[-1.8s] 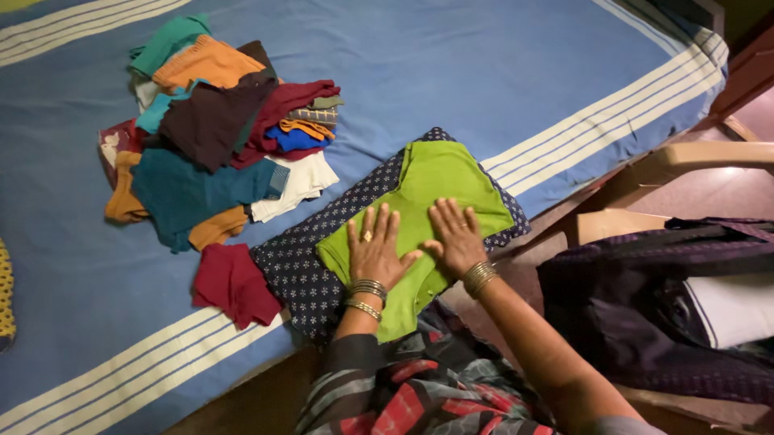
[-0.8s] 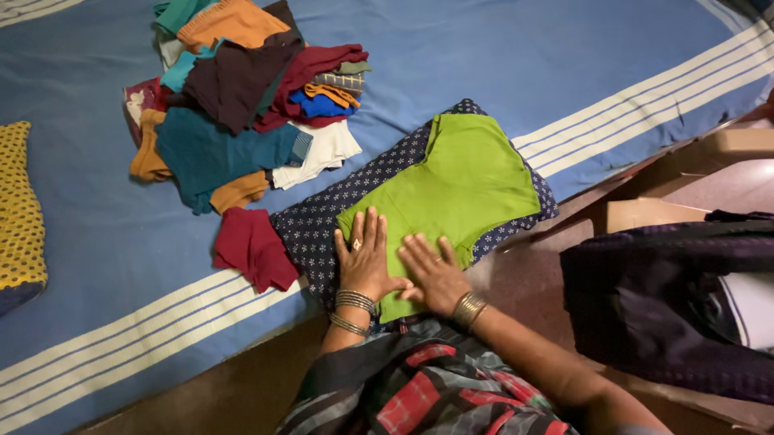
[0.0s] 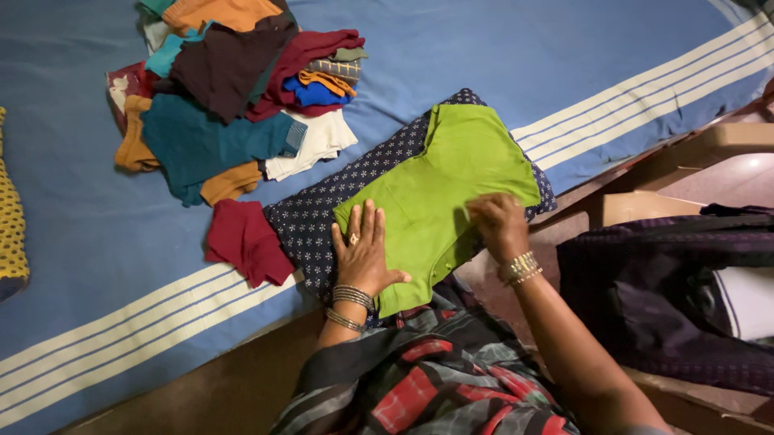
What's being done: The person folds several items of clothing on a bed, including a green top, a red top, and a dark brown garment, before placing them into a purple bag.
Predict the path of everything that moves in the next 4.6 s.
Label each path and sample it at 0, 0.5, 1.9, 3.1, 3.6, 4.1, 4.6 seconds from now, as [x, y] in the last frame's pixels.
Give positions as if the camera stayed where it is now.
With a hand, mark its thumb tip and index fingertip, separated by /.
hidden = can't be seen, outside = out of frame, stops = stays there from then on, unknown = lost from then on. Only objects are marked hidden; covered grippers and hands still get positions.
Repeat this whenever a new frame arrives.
lime green top: [433, 201] [431, 201] [443, 194] [442, 191] [439, 191] [447, 192] [458, 193]
left hand: [409, 282]/[376, 207] [409, 283]/[376, 209] [431, 262]/[407, 201] [440, 259]/[428, 207] [435, 260]/[409, 206] [433, 178]/[413, 143] [441, 158]/[421, 151]
right hand: [473, 212]/[473, 203] [453, 203]/[455, 202] [456, 234]/[456, 208] [451, 225]/[449, 210] [429, 235]/[442, 196] [527, 189]/[531, 179] [548, 185]/[553, 170]

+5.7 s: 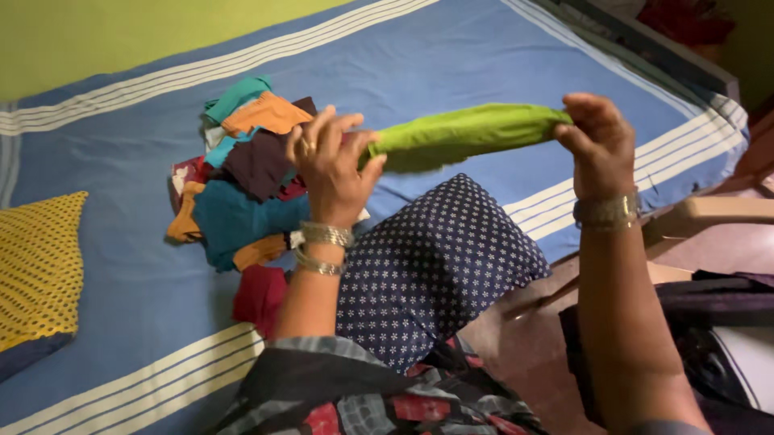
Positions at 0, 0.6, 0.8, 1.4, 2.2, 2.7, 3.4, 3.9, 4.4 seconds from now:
lime green top: [460, 133] [416, 246] [413, 247] [410, 234] [408, 245] [406, 235] [408, 249] stops
left hand: [383, 158]/[373, 146] [362, 281]/[364, 268] [358, 279]/[356, 261] [425, 305]/[422, 278] [424, 306]/[414, 274] [421, 305]/[413, 274] [402, 292]/[383, 266] [373, 278]/[353, 252] [396, 308]/[408, 278]
right hand: [561, 129]/[571, 104] [489, 336]/[478, 320] [460, 362]/[451, 358] [388, 326]/[374, 291] [386, 235]/[383, 211] [422, 274]/[404, 252] [473, 248]/[469, 235] [456, 311]/[457, 302] [437, 342]/[430, 325]

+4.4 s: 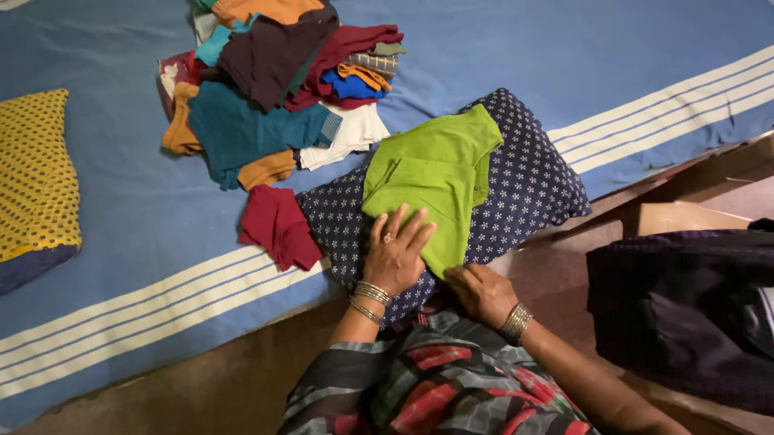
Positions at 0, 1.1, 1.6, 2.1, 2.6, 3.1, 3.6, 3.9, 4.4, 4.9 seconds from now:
lime green top: [433, 184] [460, 217] [461, 204] [468, 204] [465, 199] [478, 221] outside outside outside [758, 313]
left hand: [413, 251]/[428, 220] [412, 254]/[407, 219] [408, 218]/[387, 183] [407, 221]/[389, 194] [405, 222]/[381, 188] [487, 273]/[459, 214] [454, 245]/[452, 204] [476, 249]/[484, 210] [477, 254]/[492, 213] [471, 256]/[493, 215]
right hand: [454, 287]/[448, 270] [516, 203]/[517, 198] [502, 156]/[506, 151] [432, 259]/[431, 216] [461, 229]/[462, 219] [464, 248]/[448, 241] outside outside [712, 289]/[715, 286] [671, 286]/[674, 282]

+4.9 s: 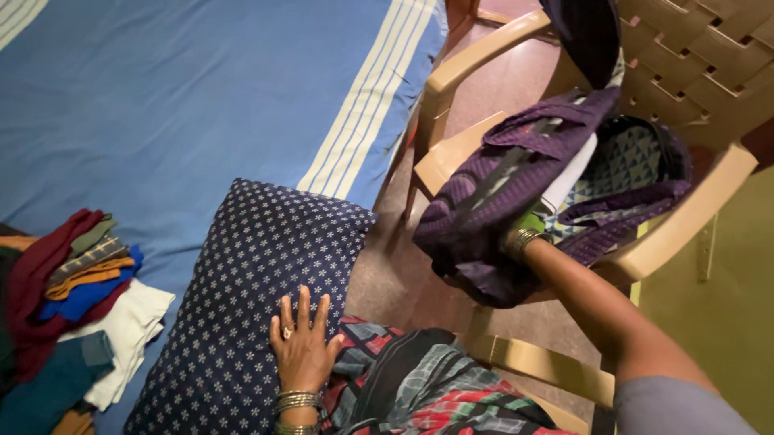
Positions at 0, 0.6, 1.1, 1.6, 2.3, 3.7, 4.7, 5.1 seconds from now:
lime green top: [530, 224] [549, 253] stops
red top: outside outside outside outside [266, 382] outside outside [244, 393]
left hand: [339, 338]/[326, 292] [298, 326]/[268, 308] outside outside [243, 391]/[215, 374] [199, 388]/[219, 365] [86, 376]/[90, 337] outside/[178, 428]
right hand: [492, 218]/[491, 213] [408, 215]/[406, 210] [390, 215]/[387, 209] [421, 214]/[422, 206] [339, 329]/[316, 320] [320, 367]/[302, 334] outside [326, 311]/[314, 296]

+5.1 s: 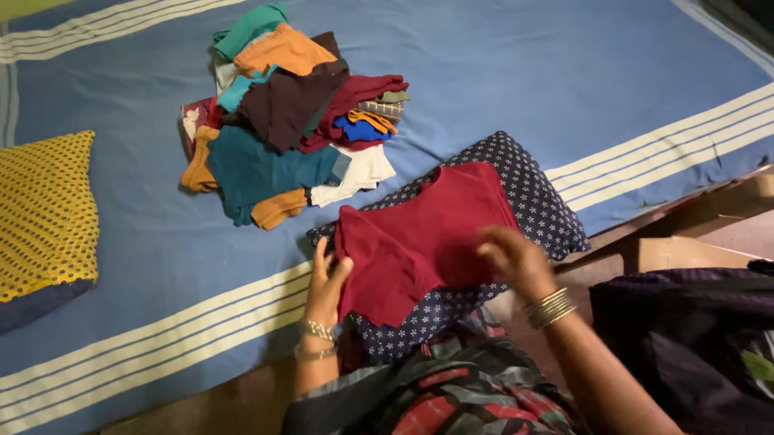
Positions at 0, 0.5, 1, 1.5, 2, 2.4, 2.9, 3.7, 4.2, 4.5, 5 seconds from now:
red top: [423, 239] [427, 239] [442, 231] [441, 224] [444, 215] [436, 214] [436, 206] [439, 225] [444, 221] stops
left hand: [343, 257]/[328, 238] [362, 296]/[337, 250] [328, 223]/[330, 205] [352, 282]/[350, 259] [350, 289]/[331, 274] [324, 278]/[330, 273] [392, 290]/[380, 270] [426, 338]/[418, 331] [365, 288]/[356, 290] [352, 300]/[347, 300] [363, 280]/[350, 271]
right hand: [482, 247]/[481, 230] [514, 245]/[523, 226] [547, 172]/[559, 143] [549, 221]/[555, 207] [551, 226]/[556, 216] [408, 295]/[406, 286] [412, 241]/[409, 240] [410, 314]/[407, 307] [411, 323]/[402, 312] [410, 324]/[401, 314] [414, 319]/[407, 310]

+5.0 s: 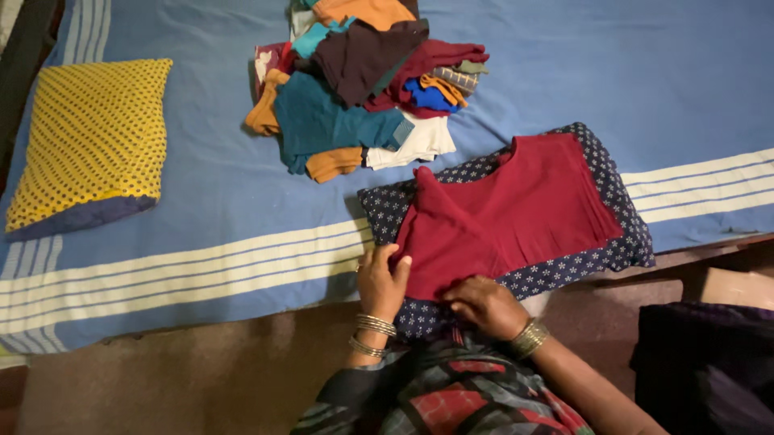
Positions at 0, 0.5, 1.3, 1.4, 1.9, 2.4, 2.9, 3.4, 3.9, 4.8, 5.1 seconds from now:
red top: [503, 217] [485, 224] [488, 219] [488, 219] [508, 216] [503, 215] [499, 211] [488, 221] [475, 223] stops
left hand: [407, 259]/[395, 247] [410, 263]/[385, 244] [407, 268]/[388, 255] [408, 256]/[389, 242] [426, 279]/[409, 268] [417, 289]/[417, 281] [399, 279]/[400, 279] [384, 284]/[366, 273] [434, 218]/[407, 190] [413, 217]/[388, 192] [422, 222]/[407, 191]
right hand: [454, 306]/[448, 296] [553, 160]/[577, 141] [566, 128]/[583, 112] [557, 123]/[569, 107] [426, 203]/[411, 182] [424, 182]/[423, 172] [421, 170]/[424, 162] [432, 157]/[431, 141] [505, 193]/[519, 165] [554, 205]/[581, 179] [524, 206]/[548, 180]

